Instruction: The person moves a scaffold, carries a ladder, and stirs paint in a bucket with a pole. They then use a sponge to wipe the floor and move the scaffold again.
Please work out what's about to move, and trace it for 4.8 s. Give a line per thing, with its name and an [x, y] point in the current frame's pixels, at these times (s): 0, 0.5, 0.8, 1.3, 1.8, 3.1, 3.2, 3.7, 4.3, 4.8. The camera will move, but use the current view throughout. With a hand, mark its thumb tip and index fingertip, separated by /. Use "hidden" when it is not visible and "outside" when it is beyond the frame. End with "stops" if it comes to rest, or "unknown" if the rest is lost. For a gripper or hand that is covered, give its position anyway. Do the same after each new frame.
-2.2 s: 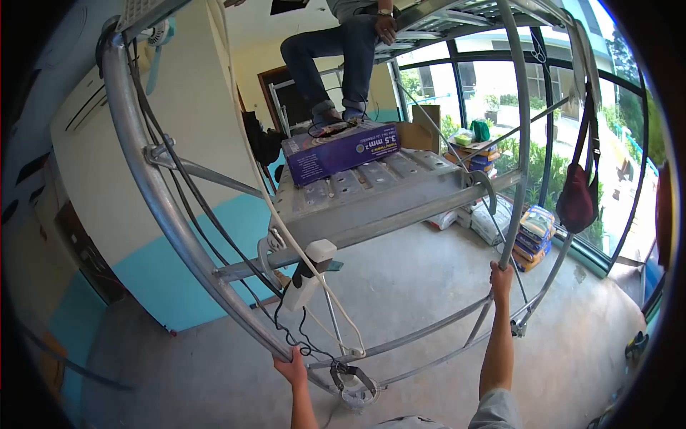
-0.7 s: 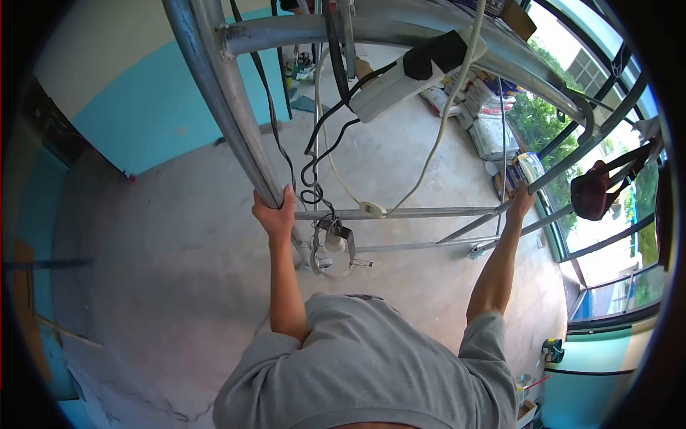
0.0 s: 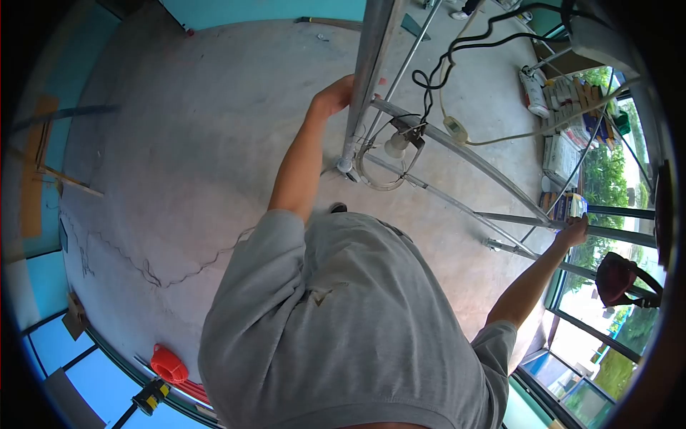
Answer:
metal rolling scaffold: [482, 161] [494, 165] [487, 166] [488, 171] [488, 168] [506, 111] [505, 115] [507, 119] [520, 74] [525, 118]
long black power cable: [204, 266] [204, 266] [166, 138] [245, 97] [213, 82] [277, 122] [241, 127] [139, 137] [138, 153] [149, 216]
left hand: [375, 83]/[385, 81] [256, 39]/[239, 27] [175, 112]/[163, 107] [258, 108]/[256, 108] [230, 73]/[232, 70] [281, 146]/[278, 147] [253, 148]/[250, 149] [135, 150]/[135, 145] [136, 171]/[134, 165] [139, 225]/[136, 218]
right hand: [584, 213]/[579, 221] [584, 214]/[578, 221] [583, 216]/[578, 218] [584, 215]/[577, 224] [584, 216]/[577, 223] [582, 205]/[578, 215] [583, 209]/[578, 218] [585, 202]/[580, 212] [584, 208]/[580, 211] [574, 205]/[572, 205]

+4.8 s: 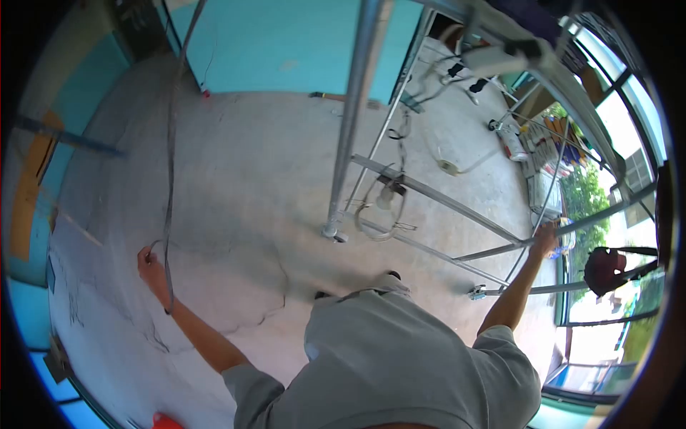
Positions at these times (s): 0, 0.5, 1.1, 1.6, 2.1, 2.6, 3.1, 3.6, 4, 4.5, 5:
metal rolling scaffold: [493, 161] [499, 185] [489, 163] [561, 130] [545, 100] [561, 120] [560, 126] [558, 131] [543, 135] [540, 125] [484, 117]
long black power cable: [164, 245] [146, 330] [129, 331] [162, 163] [236, 63] [278, 48] [289, 47] [319, 92] [349, 97] stops
left hand: [150, 254]/[147, 247] [133, 333]/[124, 326] [101, 316]/[98, 314] [121, 234]/[117, 230] [158, 175]/[154, 175] [208, 151]/[208, 148] [222, 147]/[221, 144] [267, 116]/[265, 111] [323, 106]/[326, 91] [368, 99]/[361, 96] [379, 102]/[383, 95]
right hand: [549, 221]/[547, 222] [539, 250]/[542, 260] [522, 278]/[522, 289] [516, 287]/[518, 298] [511, 280]/[509, 291] [495, 276]/[489, 284] [487, 274]/[480, 282] [484, 278]/[477, 282] [486, 281]/[477, 284] [486, 281]/[479, 284] [495, 282]/[489, 284]

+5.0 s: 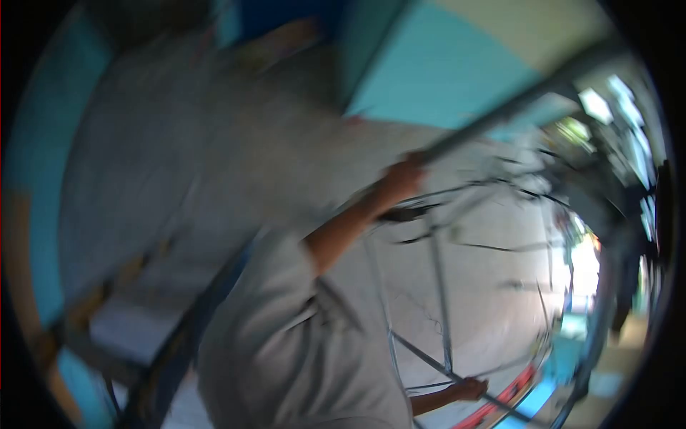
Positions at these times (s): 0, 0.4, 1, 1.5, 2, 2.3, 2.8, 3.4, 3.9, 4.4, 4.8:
metal rolling scaffold: [525, 236] [481, 231] [465, 229] [454, 414] stops
blue and yellow stepladder: [129, 343] [129, 343] [129, 343] [129, 343] hidden [80, 376] [145, 425] outside outside outside outside
left hand: [415, 183]/[421, 172] [416, 164]/[401, 147] [345, 289]/[345, 274] [269, 422]/[263, 403] outside outside outside outside outside outside outside
right hand: [484, 380]/[479, 378] [486, 374]/[479, 376] [463, 349]/[473, 351] outside/[240, 389] outside unknown

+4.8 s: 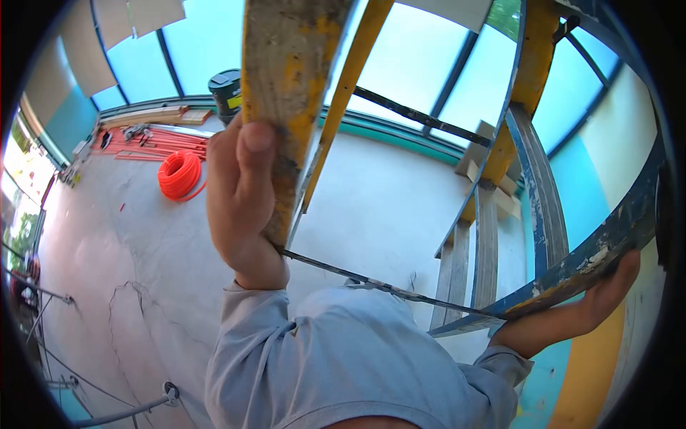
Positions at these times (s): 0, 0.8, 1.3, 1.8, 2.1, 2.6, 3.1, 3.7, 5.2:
blue and yellow stepladder: [429, 182] [512, 173] [419, 268] outside outside hidden hidden hidden hidden
left hand: [249, 125]/[280, 132] [296, 180]/[299, 183] [252, 329]/[276, 286] outside/[193, 410] outside outside unknown
right hand: [635, 259]/[627, 229] [570, 291]/[579, 272] [345, 313]/[362, 255] outside/[158, 412] unknown

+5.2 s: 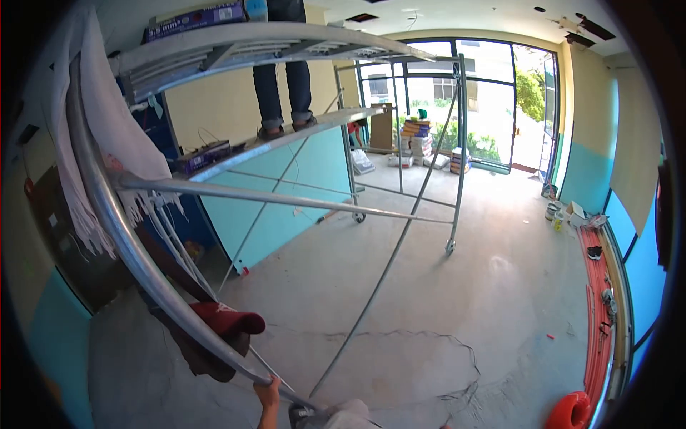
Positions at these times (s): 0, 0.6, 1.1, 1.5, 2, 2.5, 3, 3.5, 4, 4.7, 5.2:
metal rolling scaffold: [284, 172] [292, 203] [271, 175] [279, 195] [306, 265] [289, 359] [336, 276] [336, 276] [372, 207] [386, 187] [372, 161]
left hand: [278, 378]/[275, 381] [272, 376]/[270, 380] [272, 376]/[270, 384] [275, 378]/[267, 375] [271, 377]/[267, 376] [268, 377]/[259, 378] [395, 343]/[393, 346] [445, 183]/[440, 178] [431, 158]/[427, 163] [422, 164]/[416, 168] [415, 167]/[409, 174]
right hand: outside/[442, 425] [400, 422]/[409, 416] [404, 407]/[410, 400] [408, 417]/[415, 411] [444, 426]/[449, 421] [451, 418]/[454, 413] [473, 360]/[474, 359] [511, 311]/[511, 312] [499, 201]/[499, 201] [462, 131]/[461, 132] [465, 130]/[463, 131]

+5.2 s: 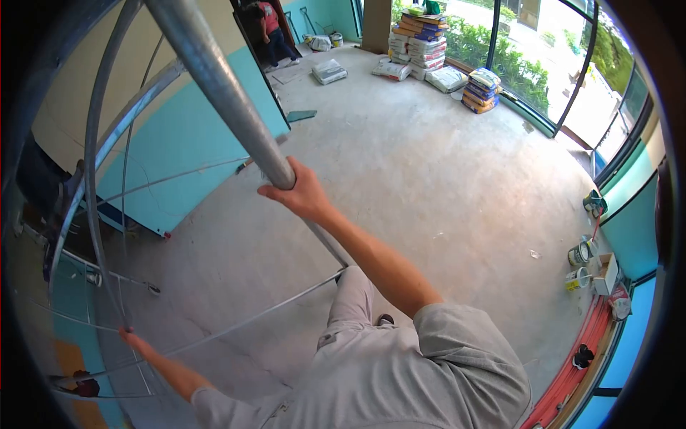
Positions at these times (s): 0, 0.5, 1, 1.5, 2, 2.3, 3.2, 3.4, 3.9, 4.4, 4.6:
metal rolling scaffold: [171, 193] [171, 190] [164, 189] [165, 185] [164, 195] [165, 195] [211, 192] stops
left hand: [116, 326]/[121, 322] [119, 329]/[124, 326] [117, 329]/[124, 327] [119, 329]/[123, 324] [119, 328]/[117, 324] [137, 334]/[130, 332] [353, 388]/[352, 387] [391, 408]/[386, 409] [483, 378]/[478, 379] [536, 345]/[531, 347] [562, 320]/[555, 323]
right hand: [262, 190]/[276, 171] [263, 191]/[279, 178] [264, 191]/[278, 176] [266, 190]/[282, 175] [266, 191]/[279, 176] [273, 196]/[285, 177] [461, 394]/[459, 395] [477, 404]/[478, 408] [531, 417]/[528, 417] [550, 404]/[545, 405] [563, 380]/[557, 382]

